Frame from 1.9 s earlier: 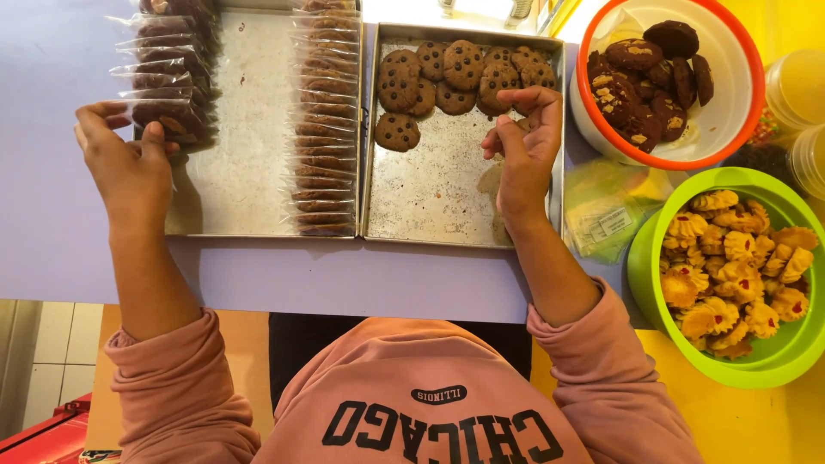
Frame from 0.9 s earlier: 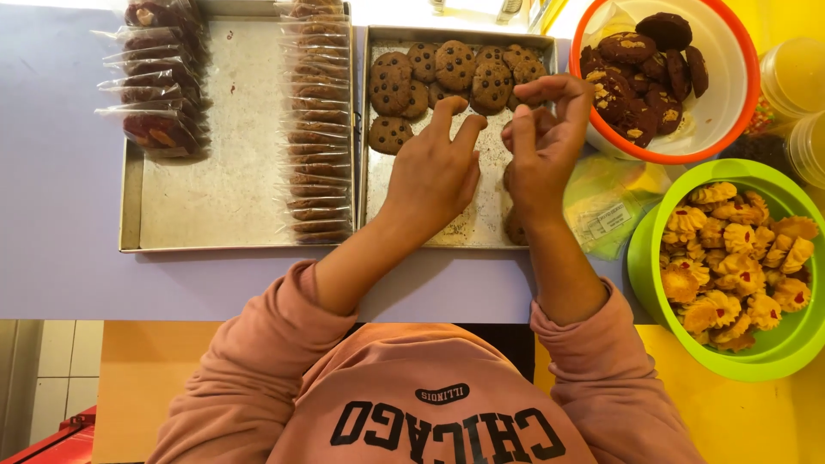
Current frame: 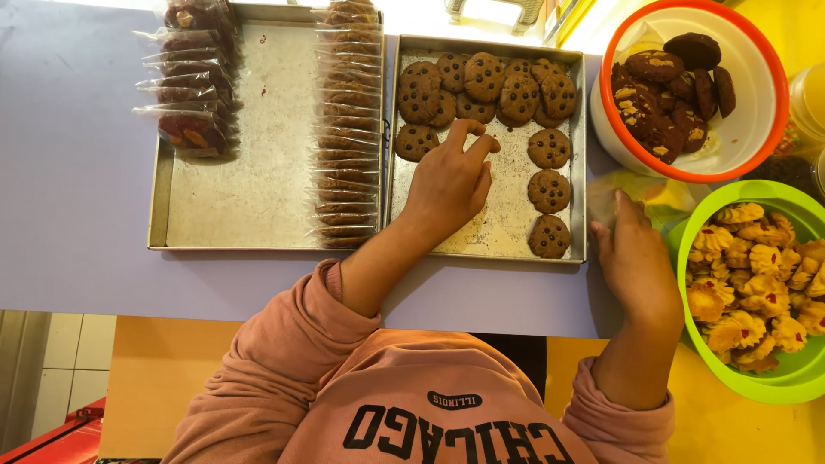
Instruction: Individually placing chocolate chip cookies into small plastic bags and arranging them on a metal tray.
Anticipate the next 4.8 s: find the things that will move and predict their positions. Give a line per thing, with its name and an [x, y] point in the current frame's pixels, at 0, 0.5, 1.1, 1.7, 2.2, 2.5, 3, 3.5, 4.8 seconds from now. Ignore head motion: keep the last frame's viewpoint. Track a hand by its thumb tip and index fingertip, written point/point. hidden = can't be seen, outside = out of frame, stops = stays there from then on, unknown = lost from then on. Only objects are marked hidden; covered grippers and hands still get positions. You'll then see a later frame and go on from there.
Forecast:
clear plastic bag with small label: hidden hidden hidden hidden hidden hidden hidden [602, 231] [610, 215]
left hand: [484, 165]/[491, 150] [485, 165]/[492, 149] [486, 165]/[493, 150] [487, 166]/[493, 152] [487, 166]/[495, 152] [488, 167]/[496, 152] [488, 168]/[497, 154] [499, 172]/[507, 158] [572, 213]/[583, 202]
right hand: [598, 223]/[617, 191] [603, 221]/[616, 192] [609, 223]/[615, 190] [628, 222]/[627, 191] [626, 219]/[622, 195] [606, 229]/[612, 212] [603, 231]/[589, 219] [595, 221]/[596, 212] [578, 229]/[590, 224]

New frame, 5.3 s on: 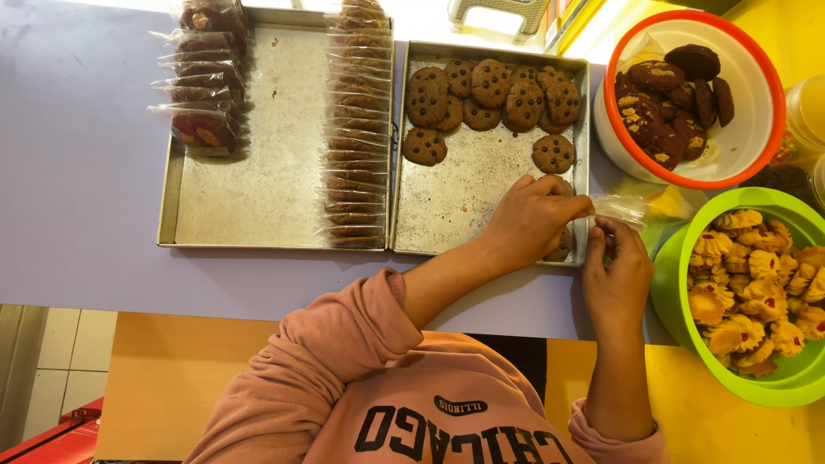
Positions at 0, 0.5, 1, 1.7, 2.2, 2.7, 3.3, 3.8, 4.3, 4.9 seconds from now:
clear plastic bag with small label: [616, 210] [622, 210] [592, 164] [479, 97] [486, 128] [484, 119] [500, 117] [497, 127] [492, 122] [491, 126]
left hand: [576, 206]/[586, 206] [569, 201]/[593, 211] [558, 169]/[565, 159] [473, 130]/[475, 111] [496, 152]/[500, 132] [485, 137]/[495, 118] [483, 139]/[501, 112] [489, 135]/[503, 133] [486, 134]/[487, 138] [487, 134]/[485, 137]
right hand: [599, 228]/[598, 221] [597, 234]/[601, 223] [599, 229]/[605, 210] [507, 123]/[515, 91] [495, 131]/[501, 108] [496, 128]/[497, 104] [512, 124]/[523, 101] [516, 122]/[523, 128] [510, 123]/[515, 121] [505, 123]/[522, 99]

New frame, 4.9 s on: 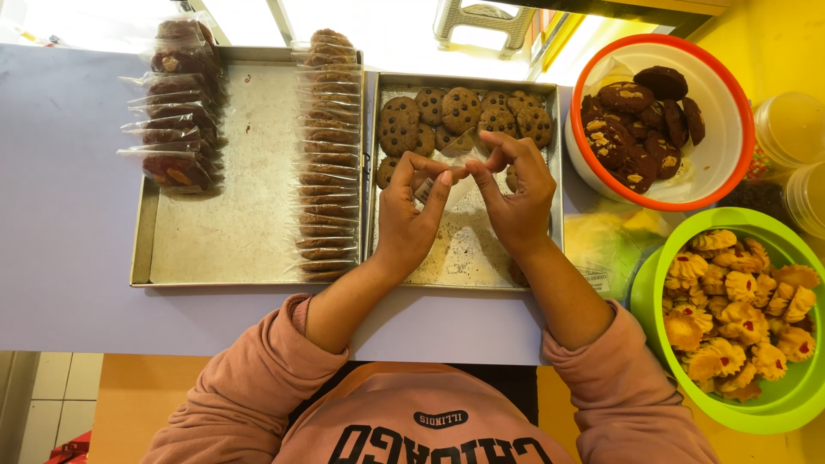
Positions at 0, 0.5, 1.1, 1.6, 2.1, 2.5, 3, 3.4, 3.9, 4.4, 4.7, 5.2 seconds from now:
clear plastic bag with small label: [454, 162] [449, 170] [447, 166] [459, 155] [471, 155] [474, 154] [478, 147] [478, 149] [476, 155] [476, 152] [474, 151] [463, 167]
left hand: [449, 172]/[448, 174] [448, 171]/[437, 178] [438, 163]/[441, 161] [430, 160]/[435, 149] [432, 166]/[404, 142] [436, 167]/[435, 145] [442, 186]/[437, 132] [449, 190]/[441, 132] [456, 190]/[440, 129] [453, 190]/[439, 128] [452, 188]/[433, 126] [434, 167]/[437, 157]
right hand: [469, 158]/[483, 135] [455, 166]/[470, 169] [459, 171]/[445, 163] [482, 159]/[465, 161] [467, 173]/[466, 167] [459, 175]/[458, 161] [456, 174]/[458, 148] [460, 174]/[459, 150] [455, 180]/[451, 155] [458, 176]/[455, 156] [461, 172]/[456, 160] [455, 176]/[452, 174]

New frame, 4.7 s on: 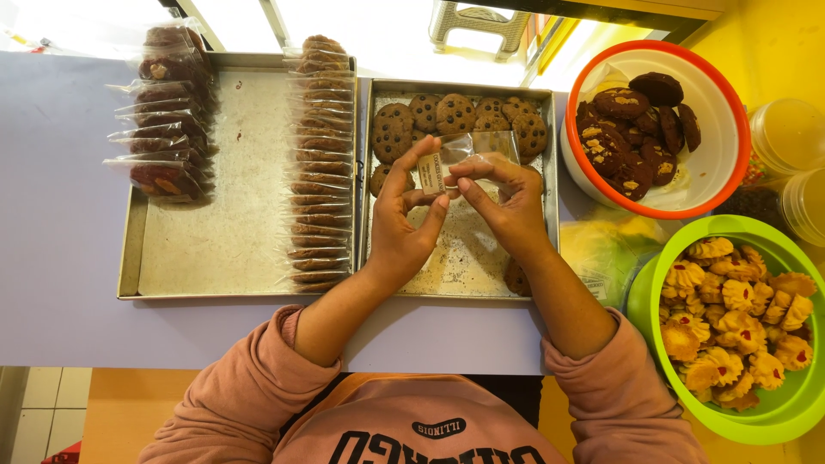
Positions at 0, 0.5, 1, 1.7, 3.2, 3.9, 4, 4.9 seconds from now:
clear plastic bag with small label: [468, 161] [457, 176] [444, 183] [442, 180] [451, 189] [451, 191] [451, 192] [444, 191]
left hand: [446, 198]/[426, 136] [428, 177]/[431, 167] [429, 184]/[432, 172] [419, 179]/[434, 161] [452, 187]/[461, 170] [450, 187]/[454, 184] [449, 186]/[453, 185] [431, 176]/[436, 180]
right hand: [455, 182]/[449, 169] [449, 185]/[446, 184] [453, 190]/[440, 191] [467, 188]/[448, 202] [455, 195]/[443, 194] [455, 199]/[444, 202] [454, 199]/[443, 201] [448, 203]/[444, 193]

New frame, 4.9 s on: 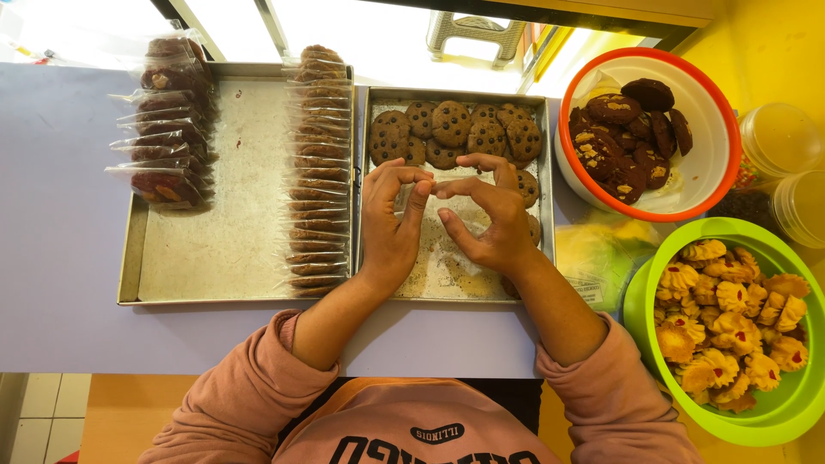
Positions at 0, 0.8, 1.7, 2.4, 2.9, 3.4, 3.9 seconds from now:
clear plastic bag with small label: [438, 196] [439, 189] [447, 190] stops
right hand: [442, 208]/[438, 198] [453, 202]/[443, 201] [473, 198]/[468, 187] [491, 183]/[494, 172] [486, 178]/[490, 169] [479, 191]/[483, 172] [477, 189]/[482, 170]

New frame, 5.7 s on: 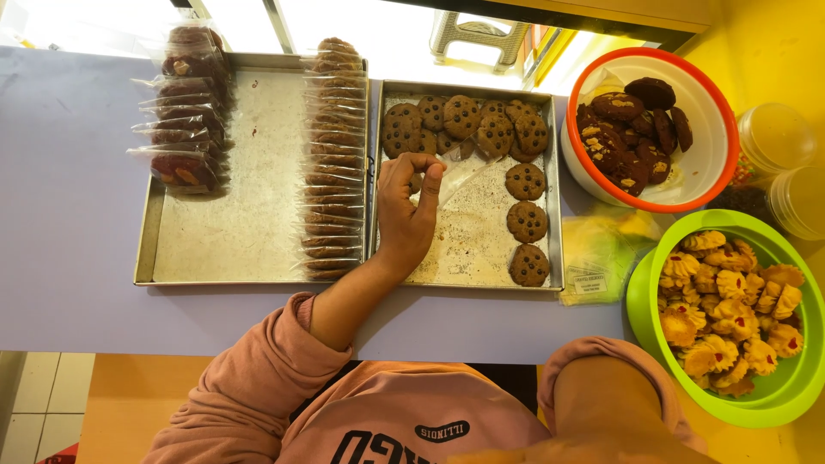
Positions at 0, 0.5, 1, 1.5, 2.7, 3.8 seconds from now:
dark chocolate cookie with nut topping: [616, 107] [616, 107] [616, 107] [616, 107] [617, 102] [627, 84]
left hand: [437, 164]/[441, 173] [437, 163]/[443, 173] [438, 166]/[444, 175] [436, 168]/[440, 174] [438, 165]/[442, 168] [453, 172]/[455, 175]

